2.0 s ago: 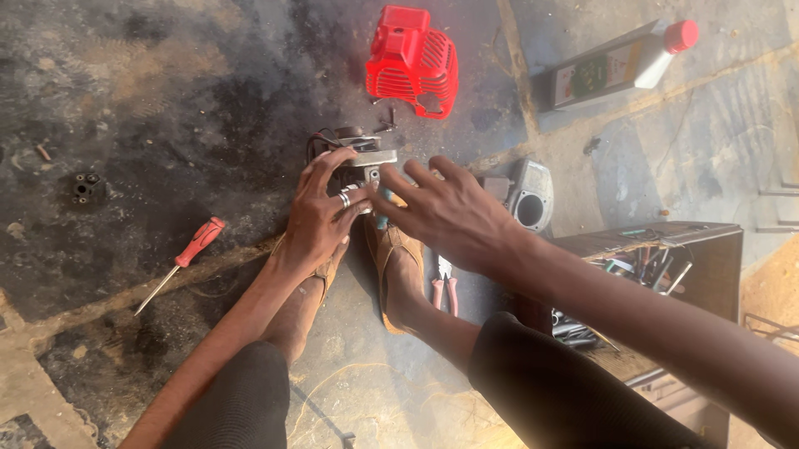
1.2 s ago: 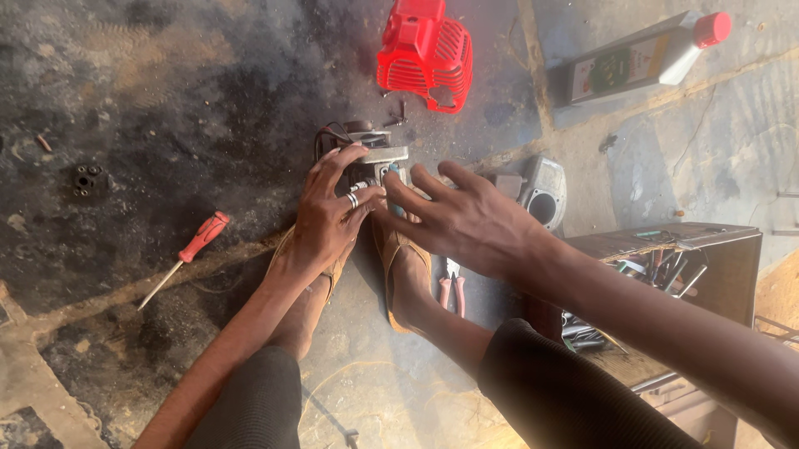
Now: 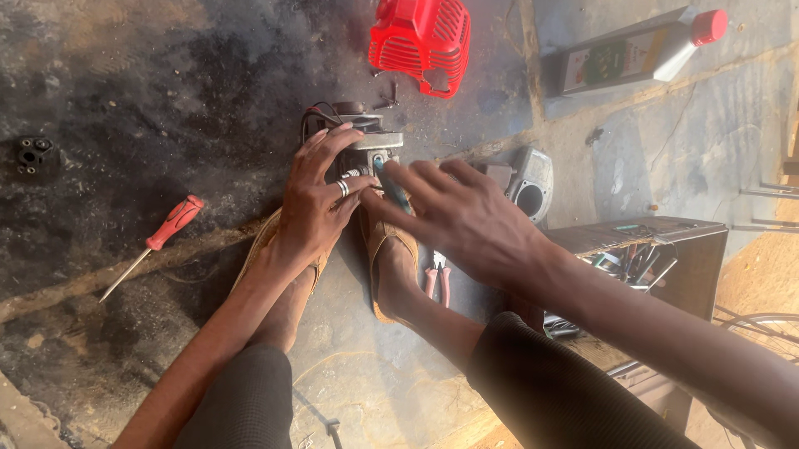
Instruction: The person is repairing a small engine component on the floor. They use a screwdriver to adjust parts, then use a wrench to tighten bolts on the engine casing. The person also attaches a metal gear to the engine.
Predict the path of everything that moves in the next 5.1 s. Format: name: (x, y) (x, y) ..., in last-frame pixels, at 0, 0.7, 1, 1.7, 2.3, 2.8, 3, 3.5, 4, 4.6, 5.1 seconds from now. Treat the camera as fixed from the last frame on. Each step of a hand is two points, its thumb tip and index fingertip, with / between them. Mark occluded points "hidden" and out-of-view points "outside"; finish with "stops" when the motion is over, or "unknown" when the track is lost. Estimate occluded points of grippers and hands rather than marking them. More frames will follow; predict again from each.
teal T-handle hex key: (390, 183) (397, 185) (394, 182) (387, 196) (402, 206) (401, 193) (395, 207) (403, 188) (400, 198) (387, 183) (411, 182)
left hand: (372, 196)/(374, 182) (371, 195)/(374, 180) (370, 194)/(373, 179) (366, 191)/(369, 176) (357, 197)/(360, 176) (377, 192)/(372, 151) (380, 192)/(377, 176) stops
right hand: (415, 210)/(384, 184) (404, 189)/(421, 188) (397, 201)/(416, 202) (407, 203)/(392, 185) (400, 211)/(395, 198) (419, 209)/(395, 172) (412, 210)/(397, 189) (406, 202)/(407, 182) (409, 196)/(398, 178) (399, 202)/(406, 189) (415, 209)/(402, 162)

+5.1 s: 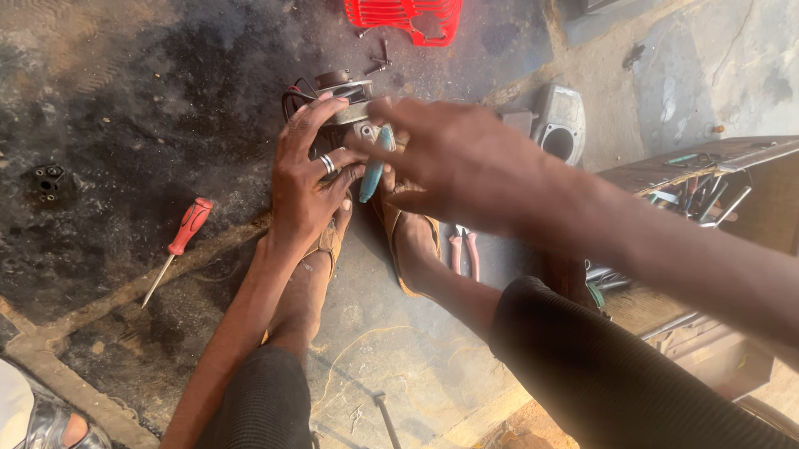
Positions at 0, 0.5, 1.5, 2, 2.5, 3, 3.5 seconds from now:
small metal engine: (343, 121) (350, 124) (350, 124) (348, 133) (344, 134) (332, 137) (331, 139)
teal T-handle hex key: (377, 162) (365, 154) (488, 136) (464, 143) (453, 141) stops
left hand: (364, 171)/(366, 157) (378, 169)/(349, 128) (307, 154)/(261, 116) (297, 131)/(297, 120) (314, 171)/(290, 135) (329, 205)/(303, 189) (349, 185)/(281, 115)
right hand: (396, 189)/(375, 138) (386, 171)/(376, 157) (497, 155)/(497, 123) (478, 163)/(477, 144) (350, 186)/(392, 117) (379, 162)/(350, 104) (382, 130)/(339, 76)

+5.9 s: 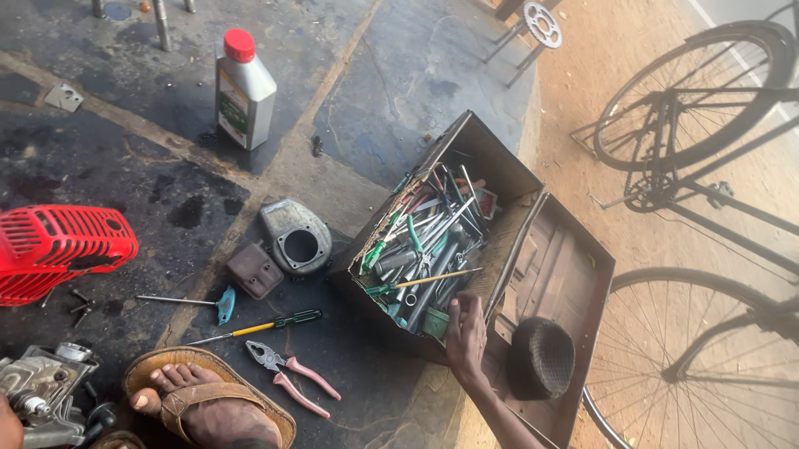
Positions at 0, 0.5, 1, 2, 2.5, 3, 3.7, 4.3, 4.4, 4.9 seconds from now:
small metal engine: hidden hidden (44, 406) (60, 398) (50, 392) (24, 398) outside (15, 403) outside (14, 398)
metal T-shaped socket wrench: hidden hidden hidden hidden hidden (153, 393) (60, 380) (76, 389) (67, 388) (79, 381)
right hand: (453, 304)/(455, 300) (442, 310)/(436, 329) (425, 317)/(428, 319) (373, 255)/(377, 239) (445, 236)/(439, 228) (165, 407)/(143, 379) (97, 386)/(37, 384) (87, 400)/(53, 390) (75, 403)/(46, 395) (113, 381)/(61, 373)

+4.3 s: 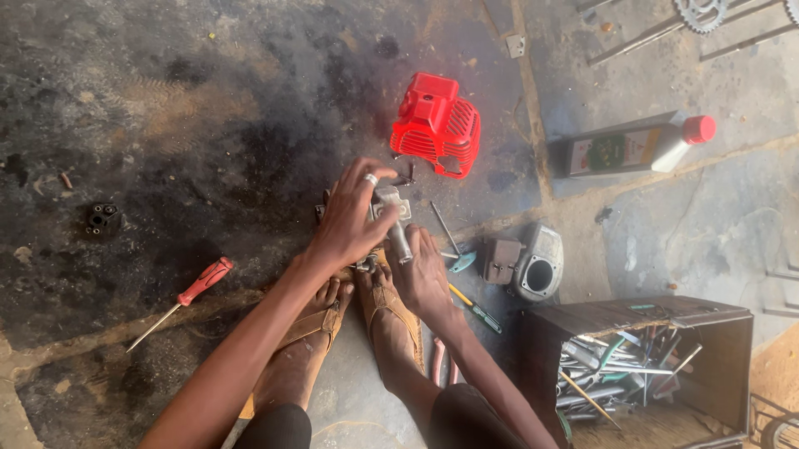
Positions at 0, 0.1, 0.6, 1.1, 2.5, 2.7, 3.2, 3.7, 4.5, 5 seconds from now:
small metal engine: (372, 218) (377, 214) (373, 214) (369, 202) (356, 210) (357, 218) (356, 221) stops
metal T-shaped socket wrench: (401, 243) (403, 240) (402, 239) (408, 225) (395, 181) (396, 196) (397, 203) (402, 205) stops
left hand: (396, 208)/(389, 179) (390, 241)/(381, 177) (385, 248)/(351, 175) (357, 220)/(354, 178) (346, 239)/(350, 170) (346, 246)/(351, 181) (356, 257)/(360, 186) (347, 262)/(366, 187) (352, 264)/(371, 191) (350, 265)/(373, 191)
right hand: (394, 255)/(395, 232) (393, 252)/(394, 233) (413, 258)/(403, 226) (414, 251)/(415, 233) (421, 233)/(412, 197) (415, 249)/(410, 211) (405, 264)/(411, 221) (412, 270)/(420, 227) (410, 264)/(420, 225) (398, 264)/(421, 222)

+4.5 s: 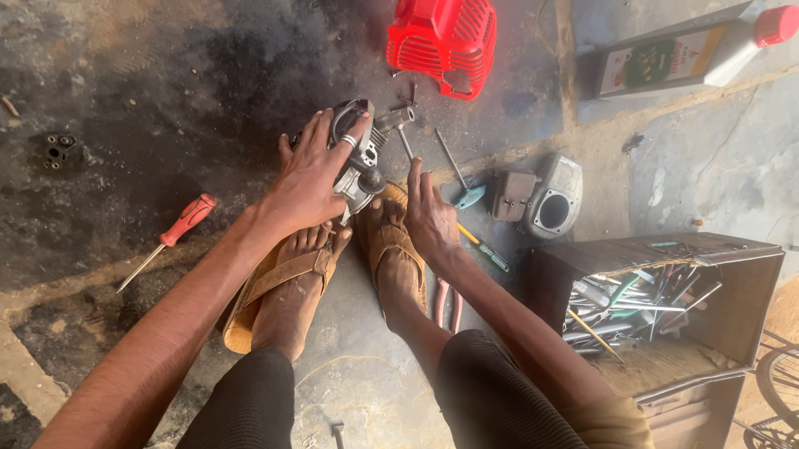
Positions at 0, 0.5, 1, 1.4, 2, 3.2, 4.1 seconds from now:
small metal engine: (352, 157) (354, 157) (336, 163) (348, 140) (358, 144) (360, 148) (329, 154)
metal T-shaped socket wrench: (402, 135) (404, 135) (394, 143) (387, 159) (388, 162) (387, 167) (384, 168)
left hand: (346, 201)/(364, 117) (344, 203)/(366, 117) (336, 162)/(357, 98) (368, 120)/(372, 83) (395, 122)/(371, 82) (382, 138)/(367, 112) (344, 144)/(329, 123)
right hand: (411, 203)/(422, 159) (398, 203)/(422, 156) (422, 202)/(414, 158) (417, 202)/(406, 166) (409, 216)/(405, 186) (395, 204)/(390, 200) (392, 199)/(389, 193)

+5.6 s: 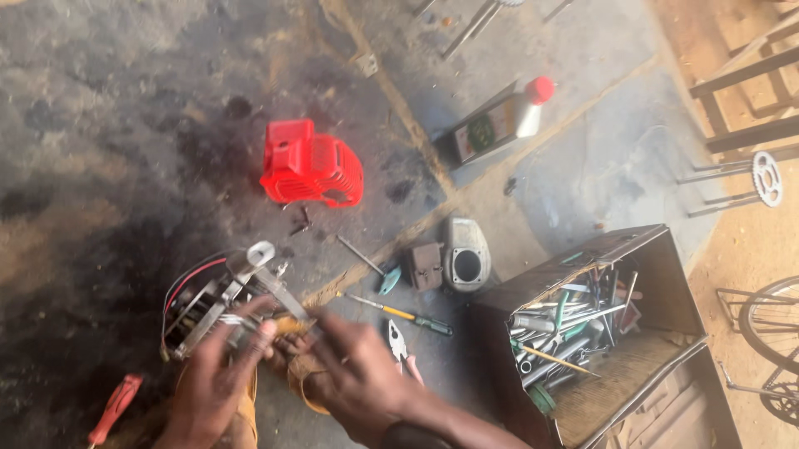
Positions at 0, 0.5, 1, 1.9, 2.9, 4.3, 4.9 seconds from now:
metal T-shaped socket wrench: (277, 287) (197, 240) (230, 287) (108, 144) (38, 218) outside (142, 225)
metal sprocket gear stand with legs: (489, 12) (489, 12) (489, 12) (489, 12) (428, 22) (183, 238) (189, 229)
left hand: (270, 331)/(273, 307) (204, 286)/(221, 285) (204, 316)/(198, 309) (67, 214)/(78, 203) outside outside (90, 268)/(102, 270)
right hand: (311, 355)/(305, 316) (343, 344)/(331, 314) (447, 200)/(436, 182) (475, 82)/(472, 59) (403, 53)/(402, 46) (215, 300)/(211, 281) (337, 322)/(335, 292)

